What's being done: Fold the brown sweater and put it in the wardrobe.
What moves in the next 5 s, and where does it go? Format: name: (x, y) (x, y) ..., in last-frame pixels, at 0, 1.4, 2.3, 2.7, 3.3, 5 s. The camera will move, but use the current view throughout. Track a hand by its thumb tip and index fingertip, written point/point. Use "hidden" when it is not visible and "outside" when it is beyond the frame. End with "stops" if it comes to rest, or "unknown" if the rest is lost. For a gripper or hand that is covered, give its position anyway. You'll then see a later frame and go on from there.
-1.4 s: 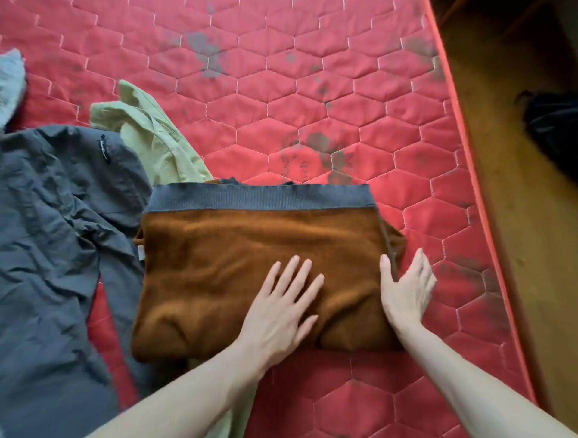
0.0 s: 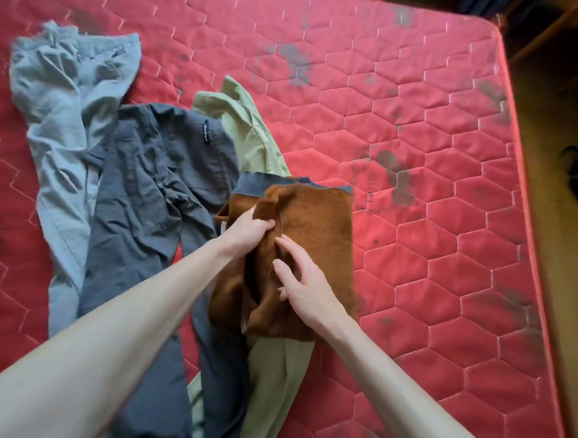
brown sweater: (289, 260) (326, 262) (371, 285) (372, 284) (383, 262) (382, 247)
left hand: (270, 224)/(281, 215) (294, 278)/(284, 296) (319, 303)/(320, 289) (315, 300)/(349, 287) (337, 249)/(344, 249) (326, 262)/(337, 246)
right hand: (274, 262)/(272, 239) (373, 263)/(391, 275) (431, 327)/(443, 295) (420, 307)/(408, 280) (432, 290)/(424, 269) (427, 237)/(423, 238)

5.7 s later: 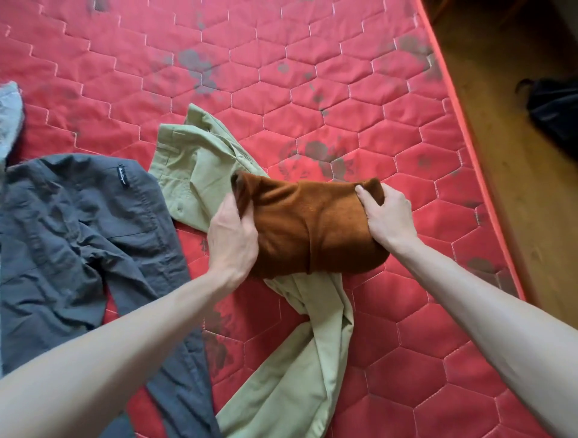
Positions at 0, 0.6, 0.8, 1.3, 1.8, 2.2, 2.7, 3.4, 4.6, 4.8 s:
brown sweater: (309, 226) (306, 223) (307, 225) (302, 227) (298, 233) (289, 244) hidden hidden hidden hidden
left hand: (247, 200)/(245, 205) (243, 189)/(241, 190) (281, 213)/(265, 184) (287, 221)/(260, 197) (265, 207)/(239, 236) (226, 218)/(229, 250) unknown
right hand: (357, 186)/(363, 204) (312, 228)/(311, 205) (303, 229)/(305, 204) (337, 214)/(359, 199) (341, 215)/(337, 219) (365, 214)/(356, 206) unknown

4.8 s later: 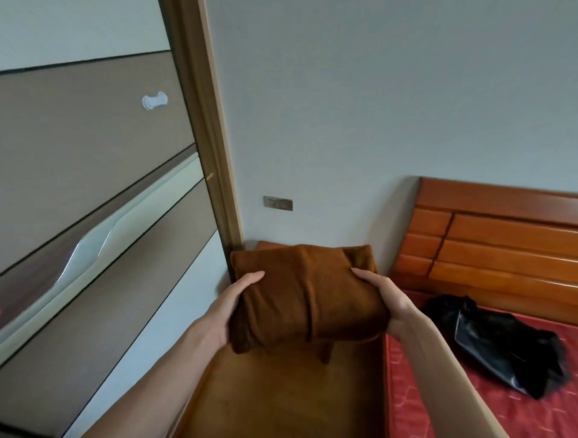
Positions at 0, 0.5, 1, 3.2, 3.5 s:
brown sweater: (307, 296) (279, 232) (243, 206) (256, 141) (256, 136)
sliding wardrobe door: (104, 226) (104, 226) (104, 226) (116, 152) (115, 151)
left hand: (267, 274)/(268, 282) (237, 215)/(244, 223) (199, 199)/(208, 201) (210, 155)/(214, 151) (202, 160)/(197, 150)
right hand: (351, 269)/(343, 279) (310, 205)/(308, 218) (269, 184)/(269, 190) (276, 137)/(272, 137) (276, 130)/(274, 132)

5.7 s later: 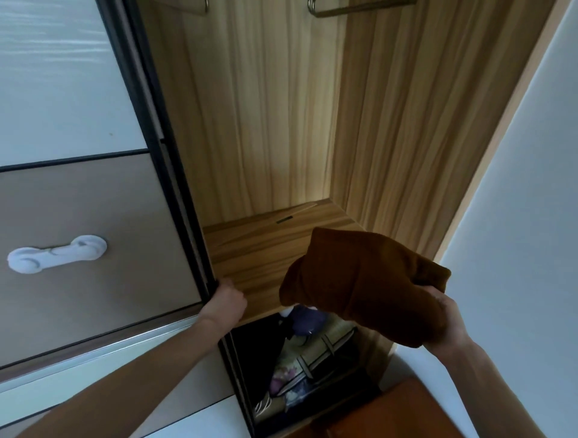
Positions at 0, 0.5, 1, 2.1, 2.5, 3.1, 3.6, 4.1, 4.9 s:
brown sweater: hidden (335, 289) (314, 298) (289, 258) (297, 266) (296, 265) (296, 268) (298, 263) (290, 261)

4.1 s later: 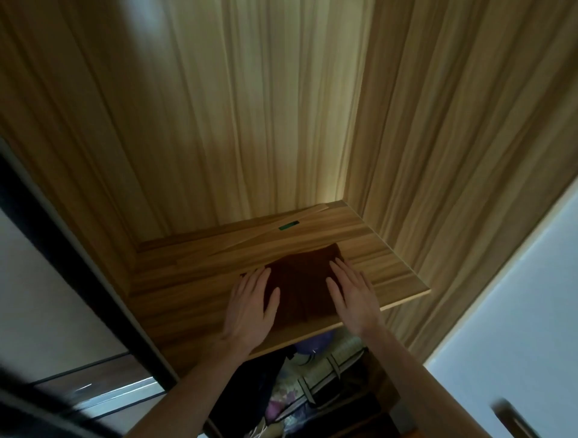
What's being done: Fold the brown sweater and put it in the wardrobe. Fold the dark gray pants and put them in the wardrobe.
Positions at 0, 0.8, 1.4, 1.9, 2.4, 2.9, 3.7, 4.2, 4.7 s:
left hand: (276, 287)/(268, 268) (302, 350)/(306, 305) outside unknown
right hand: (331, 280)/(332, 261) (384, 372)/(417, 329) unknown

